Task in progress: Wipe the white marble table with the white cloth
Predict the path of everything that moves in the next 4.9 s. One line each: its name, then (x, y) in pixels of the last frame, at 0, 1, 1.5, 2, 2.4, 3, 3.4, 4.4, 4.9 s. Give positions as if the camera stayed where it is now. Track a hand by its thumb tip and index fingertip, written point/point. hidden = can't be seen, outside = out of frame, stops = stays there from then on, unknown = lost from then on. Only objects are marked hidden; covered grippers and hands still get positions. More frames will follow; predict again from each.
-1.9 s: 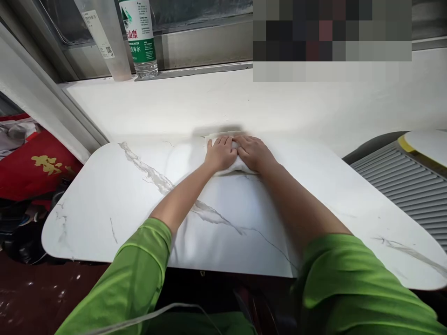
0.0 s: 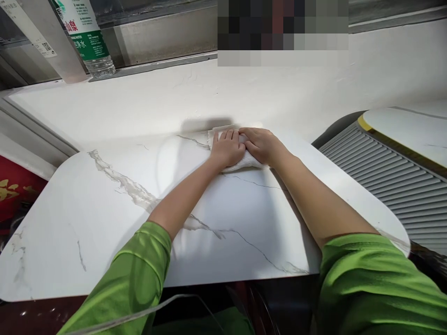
white folded cloth: (240, 149) (192, 219) (175, 156) (174, 159) (174, 213) (158, 192) (155, 154) (134, 240) (131, 170)
left hand: (240, 141)/(237, 132) (189, 214)/(192, 192) (169, 154)/(173, 144) (169, 156)/(172, 145) (170, 210)/(173, 190) (154, 185)/(158, 172) (151, 151)/(154, 142) (126, 233)/(133, 208) (126, 164)/(132, 155)
right hand: (245, 142)/(234, 134) (196, 213)/(188, 193) (176, 152)/(172, 147) (175, 156)/(171, 148) (177, 210)/(173, 190) (158, 187)/(155, 177) (154, 152)/(152, 148) (131, 234)/(130, 213) (129, 167)/(130, 160)

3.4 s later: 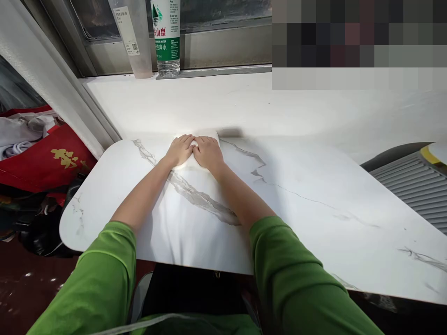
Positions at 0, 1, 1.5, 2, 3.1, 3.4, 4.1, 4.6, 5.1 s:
white folded cloth: (194, 149) (175, 221) (170, 159) (171, 166) (127, 175) (135, 154) (149, 186) (175, 203) (192, 151)
left hand: (192, 145)/(195, 138) (170, 213)/(175, 193) (168, 153)/(173, 147) (168, 159)/(172, 150) (125, 168)/(132, 159) (137, 148)/(142, 142) (145, 179)/(150, 167) (172, 196)/(176, 181) (189, 146)/(193, 139)
right hand: (196, 147)/(192, 142) (176, 215)/(173, 196) (172, 156)/(171, 150) (171, 162)/(172, 151) (124, 172)/(131, 160) (136, 151)/(140, 145) (147, 184)/(149, 169) (176, 201)/(173, 184) (195, 148)/(191, 142)

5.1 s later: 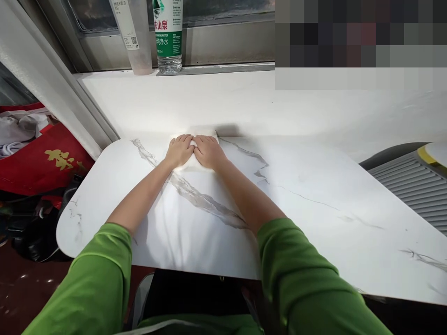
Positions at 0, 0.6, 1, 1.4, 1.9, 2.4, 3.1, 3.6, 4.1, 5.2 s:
white folded cloth: (193, 151) (205, 177) (259, 235) (253, 184) (240, 148) (263, 181) (336, 222) (287, 158) (283, 153) (237, 170)
left hand: (191, 146)/(194, 138) (205, 171)/(205, 156) (261, 228)/(255, 199) (253, 177)/(249, 160) (240, 142)/(239, 132) (263, 174)/(260, 159) (344, 214)/(327, 187) (295, 151)/(291, 140) (289, 146)/(286, 136) (237, 166)/(239, 154)
right hand: (197, 148)/(192, 142) (210, 174)/(203, 162) (267, 232)/(255, 202) (260, 175)/(247, 162) (248, 140)/(241, 135) (270, 176)/(260, 162) (347, 209)/(321, 186) (300, 151)/(285, 144) (293, 146)/(281, 138) (245, 165)/(237, 156)

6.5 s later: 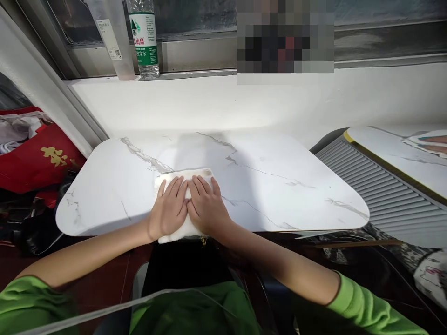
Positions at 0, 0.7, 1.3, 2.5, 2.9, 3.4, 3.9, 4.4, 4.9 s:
white folded cloth: (185, 205) (175, 145) (172, 158) (151, 149) (152, 148) (115, 192) (100, 198) (120, 155) (124, 152)
left hand: (185, 200)/(189, 183) (174, 142)/(178, 135) (170, 155)/(175, 146) (148, 144)/(151, 139) (147, 143)/(150, 138) (110, 185)/(117, 173) (94, 189)/(104, 179) (116, 150)/(121, 145) (119, 145)/(125, 142)
right hand: (190, 199)/(186, 183) (178, 141)/(176, 137) (175, 154)/(175, 147) (151, 146)/(150, 140) (152, 146)/(151, 139) (110, 190)/(117, 173) (96, 195)/(103, 180) (117, 152)/(120, 147) (122, 149)/(123, 144)

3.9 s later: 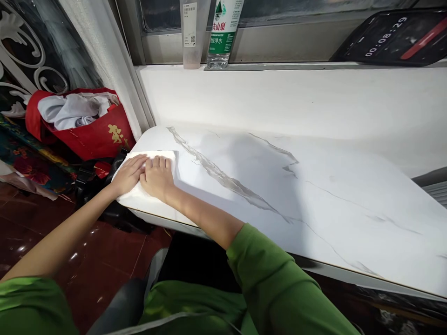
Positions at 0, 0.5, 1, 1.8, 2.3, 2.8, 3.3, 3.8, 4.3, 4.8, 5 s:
white folded cloth: (145, 176) (164, 140) (169, 137) (198, 195) (214, 138) (218, 141) (249, 206) (265, 166) (267, 142) (285, 187) (324, 224)
left hand: (143, 167)/(150, 160) (162, 134)/(167, 131) (166, 130)/(171, 128) (196, 188)/(204, 172) (212, 133)/(217, 130) (216, 136)/(221, 131) (251, 202)/(252, 185) (267, 161)/(267, 150) (269, 138)/(269, 132) (291, 184)/(287, 167) (340, 226)/(327, 199)
right hand: (144, 172)/(150, 160) (163, 137)/(166, 132) (168, 134)/(170, 129) (198, 192)/(197, 174) (217, 136)/(212, 130) (222, 138)/(217, 131) (256, 204)/(248, 185) (274, 158)/(264, 149) (273, 138)/(265, 130) (296, 181)/(283, 166) (339, 220)/(320, 192)

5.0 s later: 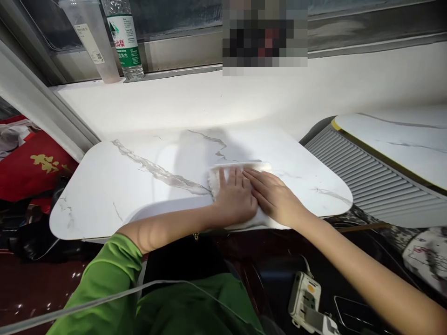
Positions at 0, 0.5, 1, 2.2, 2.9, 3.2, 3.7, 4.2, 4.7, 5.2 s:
white folded cloth: (246, 195) (253, 166) (237, 137) (210, 171) (203, 142) (200, 170) (194, 196) (183, 145) (182, 144) (167, 199)
left hand: (253, 194)/(244, 175) (256, 162)/(252, 149) (240, 132)/(238, 125) (210, 168)/(211, 157) (202, 139)/(202, 133) (200, 166)/(201, 156) (193, 191)/(195, 178) (180, 142)/(183, 137) (180, 143)/(182, 136) (167, 196)/(171, 180)
right hand: (252, 189)/(238, 172) (258, 160)/(247, 149) (243, 131)/(235, 124) (215, 167)/(209, 156) (205, 138)/(200, 132) (204, 166)/(200, 155) (198, 190)/(191, 175) (185, 141)/(181, 136) (184, 142)/(181, 136) (171, 196)/(168, 178)

